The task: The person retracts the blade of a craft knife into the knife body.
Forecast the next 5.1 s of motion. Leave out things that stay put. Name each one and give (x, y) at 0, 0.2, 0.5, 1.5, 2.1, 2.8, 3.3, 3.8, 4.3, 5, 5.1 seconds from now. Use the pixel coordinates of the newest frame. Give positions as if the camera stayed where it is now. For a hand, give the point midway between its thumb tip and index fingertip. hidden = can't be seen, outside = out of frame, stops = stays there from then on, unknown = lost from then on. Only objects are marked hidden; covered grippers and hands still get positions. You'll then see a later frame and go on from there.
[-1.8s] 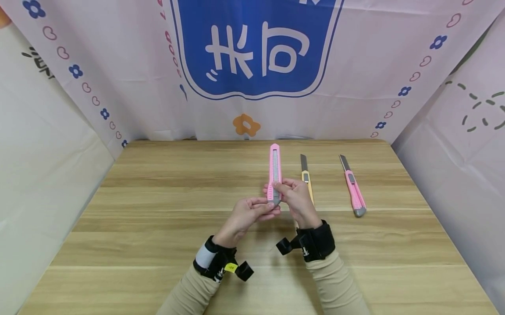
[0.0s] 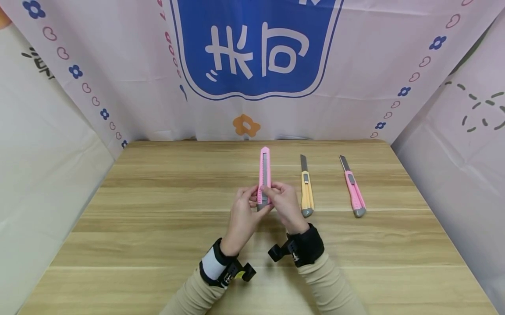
pink craft knife: (264, 179) (264, 178) (263, 179) (253, 186) (256, 189) stops
left hand: (259, 195) (259, 196) (257, 196) (246, 201) (249, 203) (253, 202) (253, 203) (253, 203) (253, 204) (250, 199) (249, 197)
right hand: (255, 186) (254, 186) (254, 187) (289, 173) (298, 169) (296, 170) (297, 170) (299, 177) (298, 196) (295, 201) (295, 201)

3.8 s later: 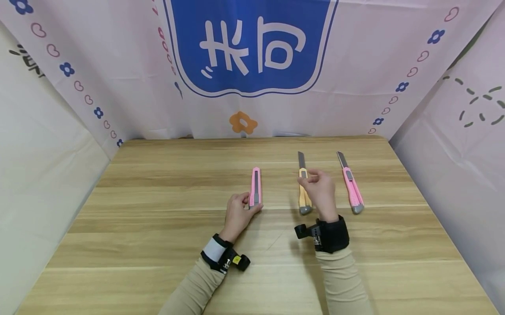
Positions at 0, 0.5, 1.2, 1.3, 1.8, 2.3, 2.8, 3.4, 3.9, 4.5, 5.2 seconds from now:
yellow craft knife: (303, 186) (303, 186) (303, 185) (303, 185) (303, 185) (305, 182) (304, 175) (299, 169) (284, 168) (275, 170) (273, 170)
left hand: (251, 201) (251, 202) (248, 198) (246, 195) (246, 192) (247, 191) (251, 191) (257, 191) (267, 195) (270, 199) (269, 199)
right hand: (296, 175) (296, 194) (293, 199) (292, 199) (294, 200) (298, 197) (297, 193) (292, 186) (278, 187) (269, 190) (267, 190)

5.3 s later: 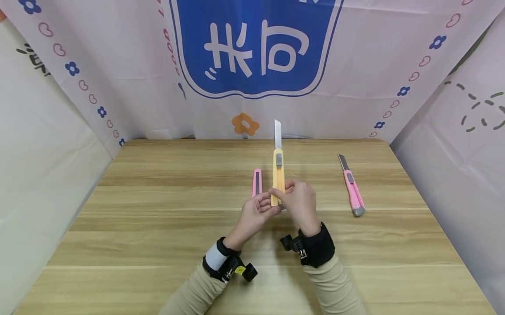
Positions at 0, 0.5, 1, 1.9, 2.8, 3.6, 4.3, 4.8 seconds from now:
yellow craft knife: (279, 171) (281, 170) (292, 177) (297, 183) stops
left hand: (271, 201) (274, 203) (279, 211) (281, 215) stops
right hand: (270, 190) (278, 172) (282, 169) stops

